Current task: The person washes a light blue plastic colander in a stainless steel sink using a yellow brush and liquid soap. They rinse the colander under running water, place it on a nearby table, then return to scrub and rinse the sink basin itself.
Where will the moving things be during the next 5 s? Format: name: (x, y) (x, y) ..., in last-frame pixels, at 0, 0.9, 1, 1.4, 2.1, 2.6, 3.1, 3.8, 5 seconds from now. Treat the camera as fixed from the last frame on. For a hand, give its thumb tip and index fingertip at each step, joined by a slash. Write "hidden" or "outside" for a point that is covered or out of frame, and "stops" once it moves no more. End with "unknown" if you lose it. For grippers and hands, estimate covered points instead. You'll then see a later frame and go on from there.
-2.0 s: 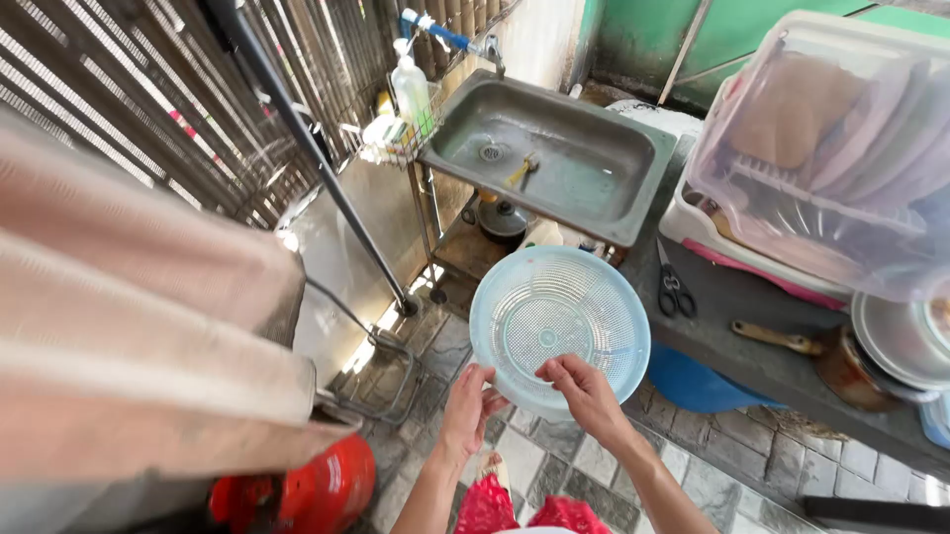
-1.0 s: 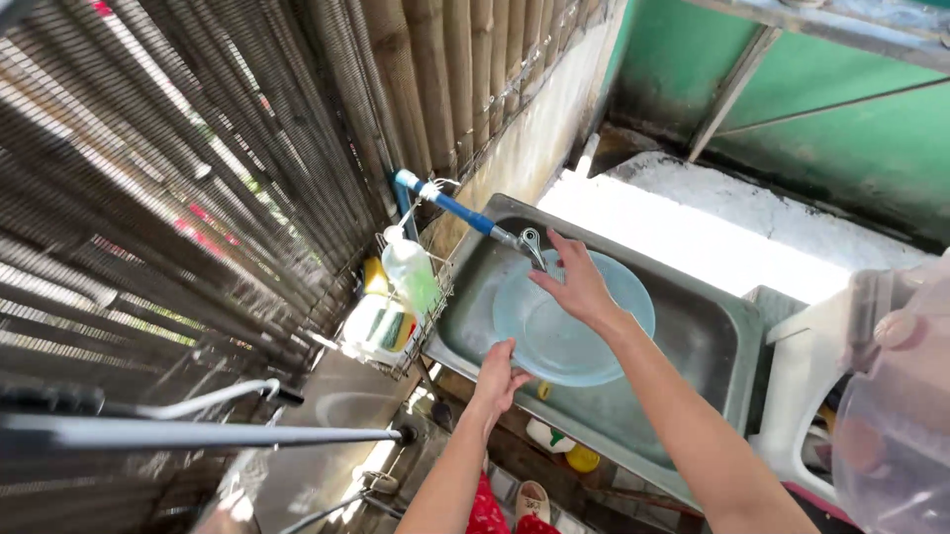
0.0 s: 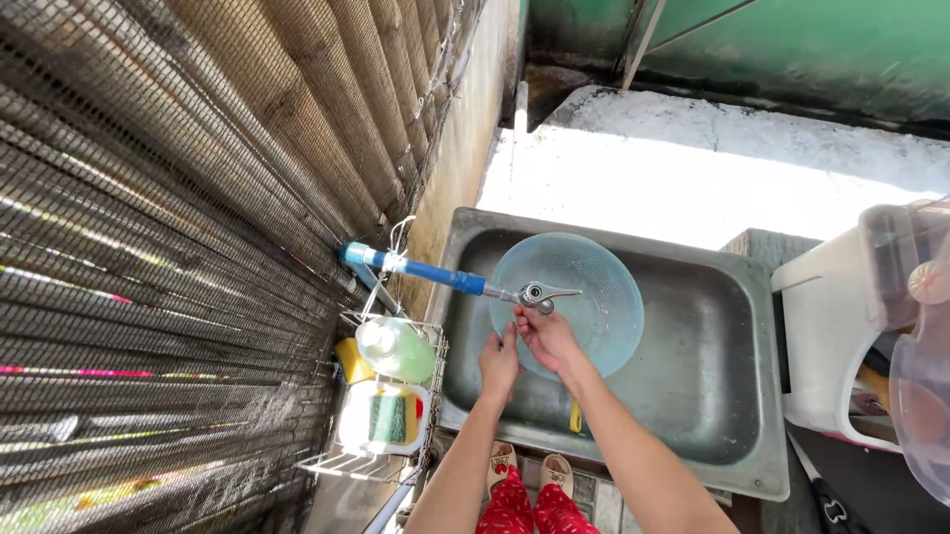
light blue plastic colander: (567, 304) (561, 285) (556, 287) (528, 316) (521, 344) stops
white soap jug with green pump: (601, 448) (601, 448) (601, 448) (601, 448) (601, 448) (601, 448) (569, 428) (586, 453) outside
left hand: (516, 324)/(517, 342) (532, 310)/(527, 328) (527, 313)/(525, 334) (497, 341)/(503, 362) (496, 386)/(485, 396) (537, 442)/(526, 427) (524, 465)/(533, 440) (517, 477)/(535, 449) (667, 532)/(668, 495)
right hand: (523, 307)/(519, 306) (552, 314)/(549, 287) (546, 309)/(556, 260) (531, 318)/(540, 277) (626, 383)/(632, 373) (646, 451)/(632, 449) (593, 446)/(589, 432) (606, 475)/(613, 461) outside

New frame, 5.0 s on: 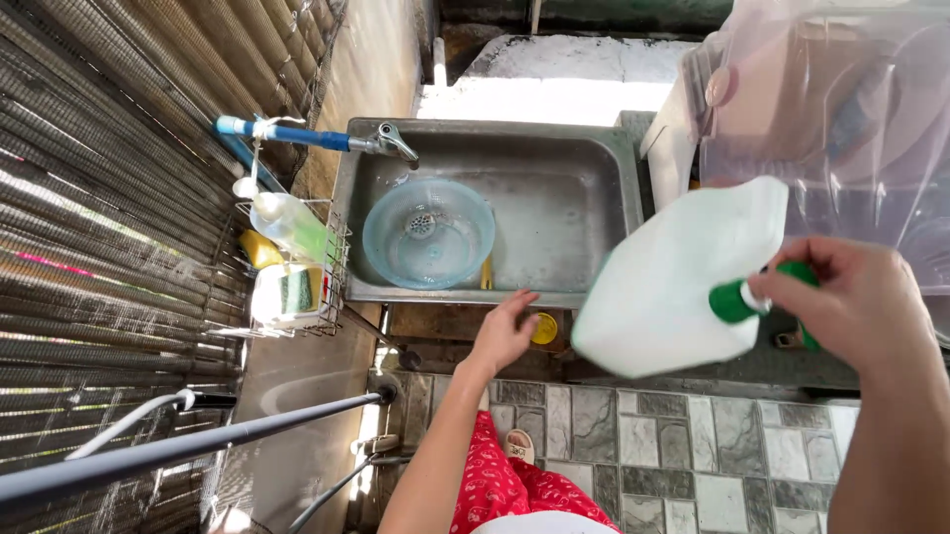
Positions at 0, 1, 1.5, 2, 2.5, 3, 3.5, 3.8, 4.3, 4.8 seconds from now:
yellow scrub brush: (487, 270) (487, 270) (487, 270) (487, 270) (487, 270) (487, 270) (492, 227) (504, 235) (520, 246) (504, 231)
white soap jug with green pump: (683, 282) (719, 314) (772, 318) (776, 316) (764, 321) (739, 307) stops
left hand: (536, 319)/(538, 295) (664, 368)/(675, 268) (717, 373)/(705, 284) (716, 366)/(695, 277) (522, 313)/(487, 280) (464, 290)/(463, 278) (511, 271)/(489, 247) (516, 264)/(509, 250) (527, 269)/(527, 257) (499, 281)/(494, 244)
right hand: (757, 281)/(768, 286) (761, 279)/(767, 287) (801, 292)/(808, 301) (791, 271)/(777, 288) (795, 273)/(785, 292) (768, 262)/(782, 295) (794, 238)/(765, 281) (807, 241)/(772, 291) (828, 240)/(800, 291) (827, 241)/(811, 277)

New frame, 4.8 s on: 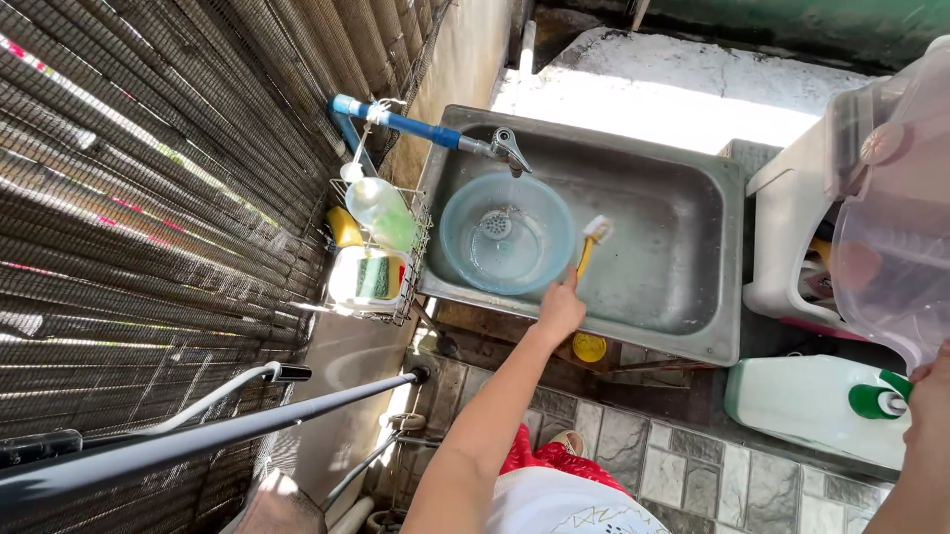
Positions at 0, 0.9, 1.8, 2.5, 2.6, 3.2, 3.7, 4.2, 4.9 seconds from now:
yellow scrub brush: (586, 255) (640, 310) (753, 356) (709, 348) (714, 354) (725, 367) (741, 379) (742, 383) (729, 373)
left hand: (570, 306)/(571, 265) (622, 334)/(617, 316) (722, 379)/(727, 356) (700, 343)/(710, 368) (702, 345)/(711, 375) (708, 365)/(711, 382) (723, 374)/(724, 396) (727, 377)/(728, 401) (716, 365)/(716, 394)
right hand: outside/(921, 377) (939, 325)/(893, 361) (902, 326)/(853, 358) (902, 329)/(852, 359) (899, 328)/(851, 359) (899, 334)/(855, 364) (893, 335)/(850, 366) (887, 335)/(843, 365) outside/(908, 357)

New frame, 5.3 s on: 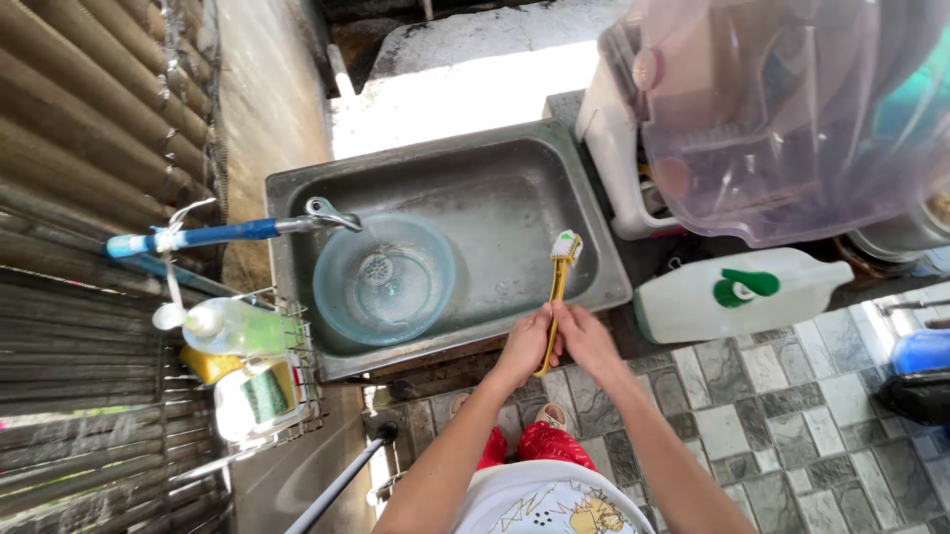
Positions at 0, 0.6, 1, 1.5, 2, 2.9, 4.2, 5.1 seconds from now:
light blue plastic colander: (384, 279) (384, 279) (367, 273) (353, 244) (397, 270) (395, 265) (392, 264) (401, 260)
yellow scrub brush: (557, 297) (487, 285) (456, 271) (429, 243) (459, 246) (474, 235) (411, 274) (453, 231)
metal faucet lever: (331, 212) (332, 230) (326, 219) (308, 209) stops
left hand: (548, 304)/(563, 332) (367, 242)/(356, 206) (366, 220)/(317, 205) (383, 225)/(380, 232) (340, 283)/(353, 297) (335, 277)/(343, 285) (348, 263)/(354, 294) (364, 251)/(368, 280)
right hand: (548, 301)/(548, 323) (459, 295)/(469, 288) (424, 281)/(443, 281) (404, 249)/(402, 245) (474, 258)/(469, 251) (488, 245)/(483, 237) (428, 284)/(418, 274) (466, 243)/(459, 231)

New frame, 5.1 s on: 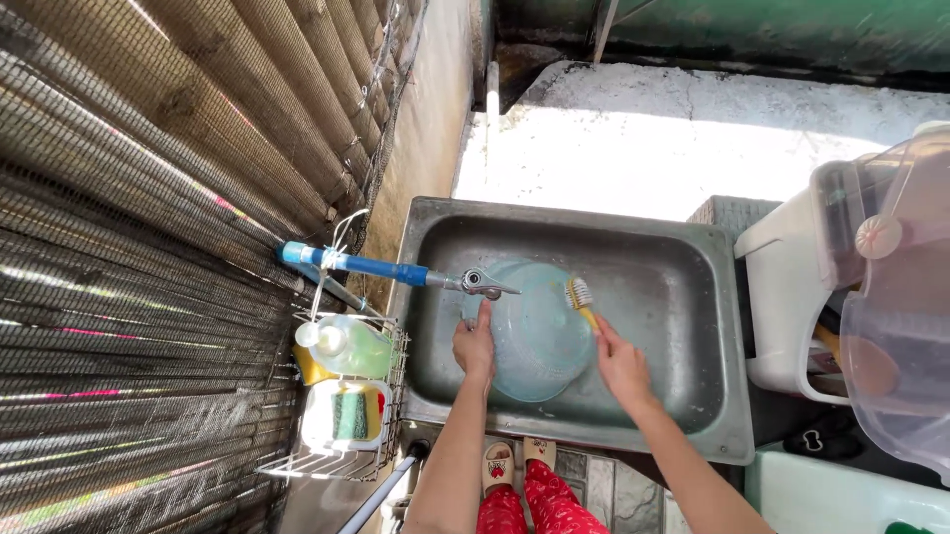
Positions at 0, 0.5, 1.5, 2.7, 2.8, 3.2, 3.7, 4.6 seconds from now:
light blue plastic colander: (528, 329) (542, 319) (585, 315) (529, 292) (533, 304) (530, 314) (518, 285) (508, 275)
yellow scrub brush: (589, 317) (582, 344) (611, 315) (585, 340) (617, 307) (609, 301) (535, 326) (514, 347)
left hand: (491, 301)/(480, 323) (503, 292)/(492, 312) (548, 288)/(539, 312) (468, 327)/(490, 322) (471, 333)/(493, 333) (459, 337)/(477, 340) (462, 325)/(483, 315) (468, 331)/(487, 317)
right hand: (599, 337)/(594, 319) (594, 371)/(591, 345) (626, 338)/(617, 321) (594, 362)/(594, 336) (622, 327)/(620, 310) (619, 319)/(612, 304) (548, 354)/(540, 330) (529, 372)/(519, 350)

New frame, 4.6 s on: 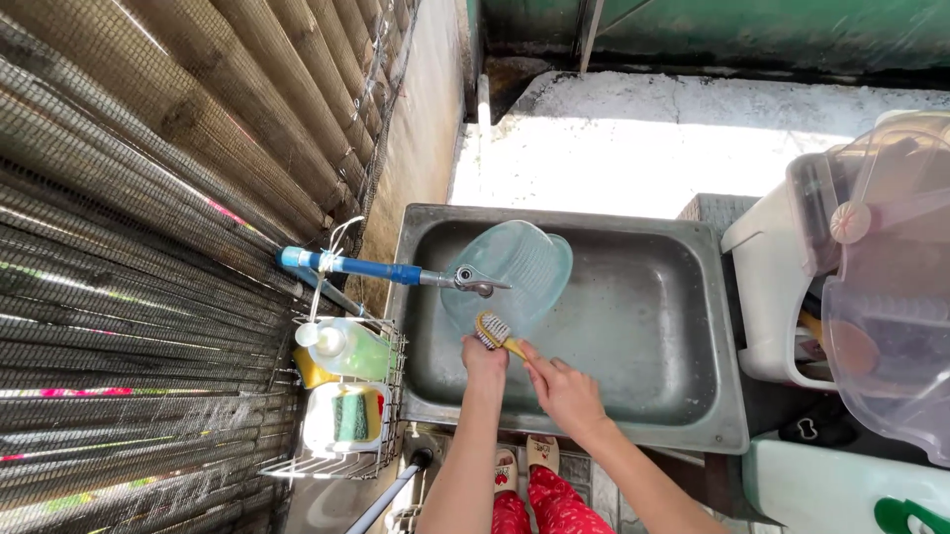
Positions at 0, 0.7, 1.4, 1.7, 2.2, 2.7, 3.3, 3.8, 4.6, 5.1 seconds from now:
light blue plastic colander: (506, 279) (494, 299) (549, 316) (543, 323) (536, 311) (534, 315) (531, 306) (529, 307) (505, 320) (503, 324)
yellow scrub brush: (512, 346) (555, 320) (591, 262) (549, 256) (523, 305) (555, 270) (545, 294) (546, 292) (524, 332) (530, 303)
left hand: (468, 335)/(487, 321) (460, 358)/(479, 354) (451, 326)/(451, 311) (487, 295)/(489, 289) (480, 310)/(484, 309) (480, 313)/(492, 309) (480, 298)/(490, 297) (484, 293)/(491, 288) (460, 296)/(438, 311) (462, 296)/(434, 309)
right hand: (527, 369)/(517, 349) (564, 348)/(559, 324) (594, 292)/(590, 280) (556, 275)/(554, 253) (541, 320)/(531, 307) (569, 285)/(564, 271) (565, 313)/(558, 297) (560, 314)/(554, 297) (540, 349)/(531, 332) (540, 316)/(533, 304)

